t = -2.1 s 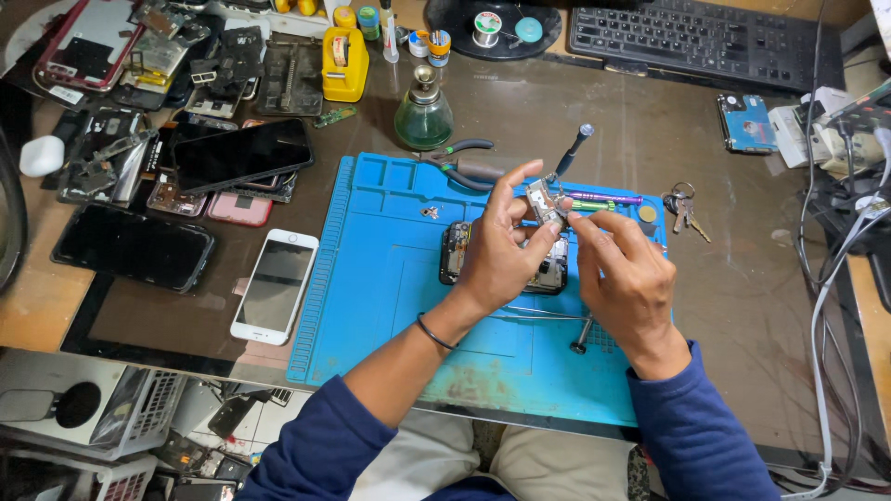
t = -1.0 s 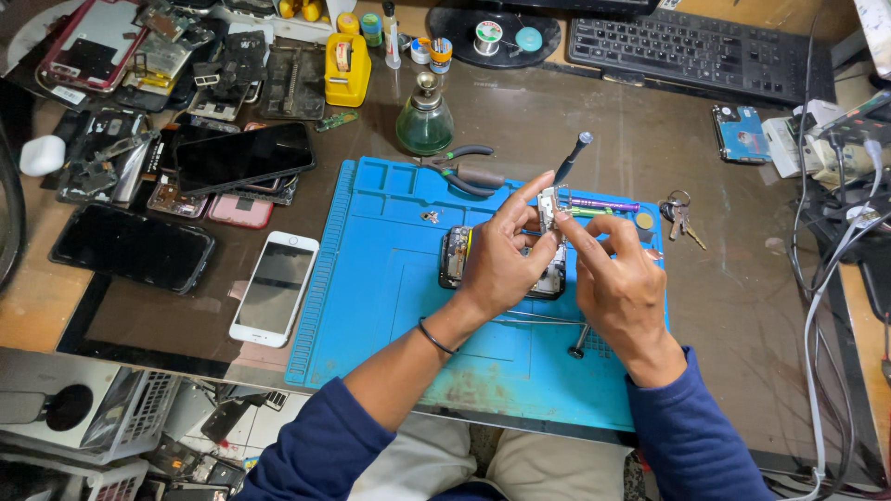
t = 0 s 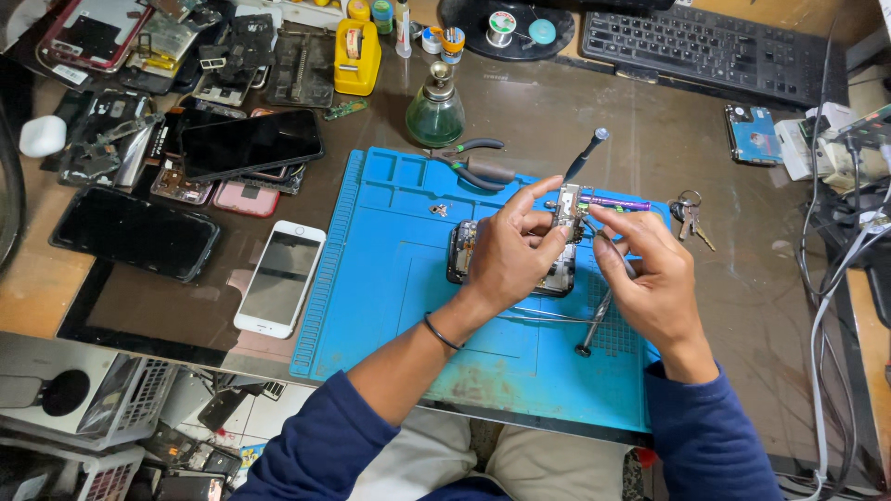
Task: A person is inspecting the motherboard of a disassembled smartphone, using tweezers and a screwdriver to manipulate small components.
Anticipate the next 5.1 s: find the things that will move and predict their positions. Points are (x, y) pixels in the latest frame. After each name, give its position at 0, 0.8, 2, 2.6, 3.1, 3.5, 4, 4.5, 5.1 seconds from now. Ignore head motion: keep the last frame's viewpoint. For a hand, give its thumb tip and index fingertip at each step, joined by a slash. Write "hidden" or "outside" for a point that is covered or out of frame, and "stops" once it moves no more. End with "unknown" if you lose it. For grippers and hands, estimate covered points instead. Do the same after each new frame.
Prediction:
smartphone motherboard: (567, 209) (586, 232) (569, 236) (566, 229) (537, 200) (404, 158) (389, 163) (407, 167) (555, 213)
metal craft knife: hidden (615, 254) (635, 250) (638, 239) (638, 243) (549, 220) (465, 190) (480, 175) hidden
tiny metal phone component: hidden hidden (599, 251) (611, 244) (593, 239) (524, 237) (441, 207) stops
left hand: (560, 232)/(561, 175) (571, 249)/(587, 200) (572, 242)/(579, 230) (569, 238)/(576, 223) (540, 203)/(545, 188) (405, 163)/(404, 145) (383, 172)/(385, 154) (403, 177)/(402, 155) (544, 226)/(550, 193)
right hand: (602, 237)/(596, 207) (604, 236)/(595, 237) (605, 252)/(603, 253) (624, 248)/(612, 243) (601, 252)/(610, 250) (533, 238)/(525, 229) (451, 203)/(447, 196) (480, 191)/(477, 168) (614, 228)/(606, 213)

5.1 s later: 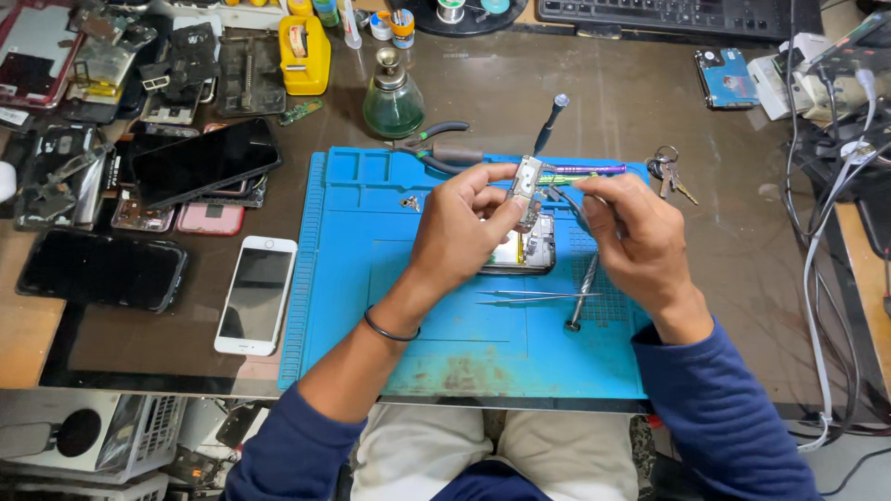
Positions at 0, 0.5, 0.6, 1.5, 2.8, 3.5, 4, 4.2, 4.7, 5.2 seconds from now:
smartphone motherboard: (525, 188) (521, 205) stops
left hand: (515, 203)/(518, 168) (520, 217)/(525, 183) (520, 220)/(526, 183) (525, 223)/(527, 192) (525, 223)/(532, 177) (527, 222)/(534, 175) stops
right hand: (588, 196)/(576, 182) (582, 198)/(569, 180) (581, 199)/(568, 181) (564, 206)/(546, 196) (563, 212)/(545, 208) stops

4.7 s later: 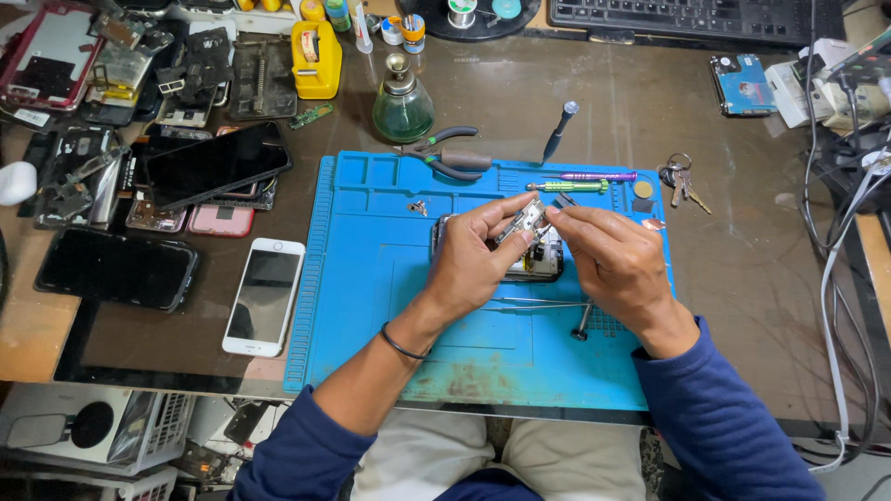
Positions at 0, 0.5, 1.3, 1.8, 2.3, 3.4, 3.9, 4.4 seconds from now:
right hand: (567, 225)/(548, 220) (566, 222)/(547, 214) (569, 228)/(549, 222) (568, 223)/(548, 220) (569, 223)/(549, 218) (570, 226)/(545, 219) (588, 207)/(573, 195) (556, 220)/(549, 214)

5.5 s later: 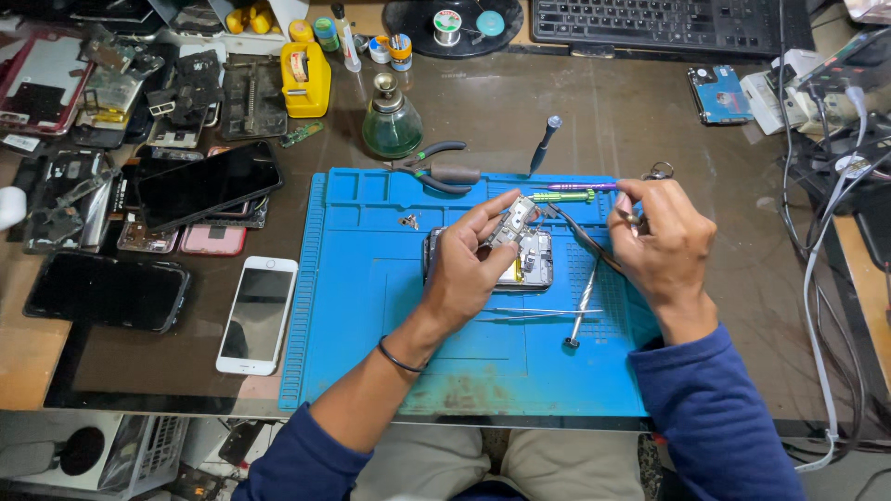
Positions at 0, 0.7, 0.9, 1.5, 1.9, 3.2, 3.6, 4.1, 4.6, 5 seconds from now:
smartphone motherboard: (512, 223) (541, 236) (543, 238) (521, 213) (489, 202) (539, 235) (533, 228) (497, 239) (462, 282) (464, 290)
metal craft knife: (631, 221) (563, 264) (565, 264) (616, 238) (614, 232) (565, 273) (581, 262) (570, 210) (600, 223) (616, 252)
small dark cleaning brush: (582, 234) (582, 234) (582, 234) (582, 234) (582, 234) (582, 234) (582, 234) (582, 234) (585, 240) (570, 250)
left hand: (517, 250)/(525, 190) (537, 265)/(541, 194) (542, 268)/(547, 194) (521, 230)/(522, 184) (446, 188)/(516, 187) (526, 237)/(540, 210) (521, 228)/(539, 203) (499, 238)/(505, 221) (469, 278)/(479, 258) (464, 283)/(468, 249)
right hand: (628, 193)/(618, 187) (562, 225)/(551, 221) (570, 227)/(556, 226) (611, 204)/(606, 204) (605, 210)/(608, 207) (558, 227)/(549, 226) (575, 225)/(569, 224) (590, 221)/(578, 197) (594, 238)/(623, 248) (587, 261)/(598, 259)

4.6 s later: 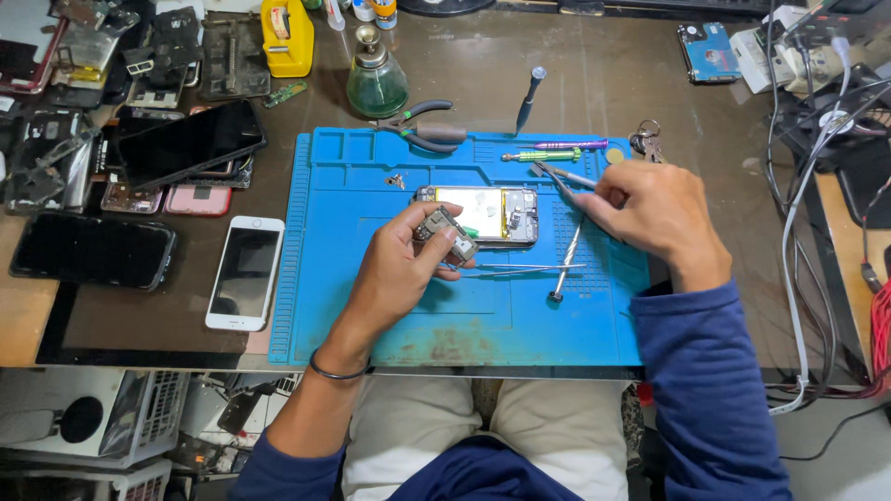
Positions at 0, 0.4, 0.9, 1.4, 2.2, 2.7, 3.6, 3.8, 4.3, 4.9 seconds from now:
smartphone motherboard: (445, 237) (447, 246) (449, 252) (456, 252) (460, 253) (460, 252) (461, 255) (460, 256) (477, 258) (495, 211)
metal craft knife: (585, 182) (599, 209) (598, 206) (584, 204) (573, 203) (571, 204) (571, 203) (572, 203) (575, 203) (547, 190)
small dark cleaning brush: (567, 192) (553, 198) (548, 198) (546, 189) (557, 173) (556, 169) (553, 173) (554, 172) (566, 158) (550, 172)
left hand: (452, 232)/(462, 214) (447, 237)/(452, 205) (456, 247)/(452, 208) (468, 257)/(458, 221) (470, 263)/(467, 229) (469, 261)/(467, 226) (466, 257)/(468, 228) (466, 258)/(468, 228) (477, 243)/(486, 224) (496, 215)/(511, 168)
right hand: (579, 197)/(607, 207) (571, 218)/(581, 216) (571, 213)/(566, 208) (568, 199)/(565, 196) (576, 186)/(578, 182) (576, 183)/(573, 164) (574, 184)/(568, 174) (573, 184)/(567, 174) (577, 170)/(570, 157) (555, 185)/(541, 167)

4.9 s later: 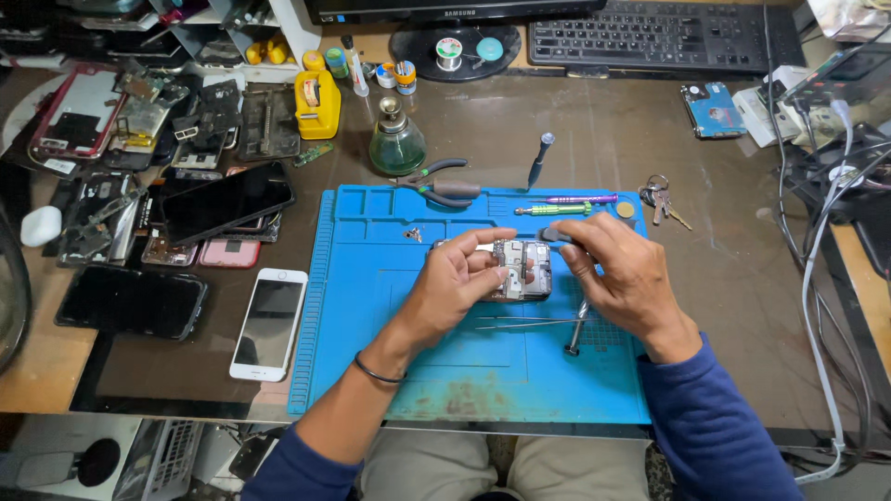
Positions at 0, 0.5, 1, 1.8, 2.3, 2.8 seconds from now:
left hand: (511, 272)/(524, 228) (509, 273)/(517, 225) (500, 269)/(513, 233) (499, 262)/(514, 240) stops

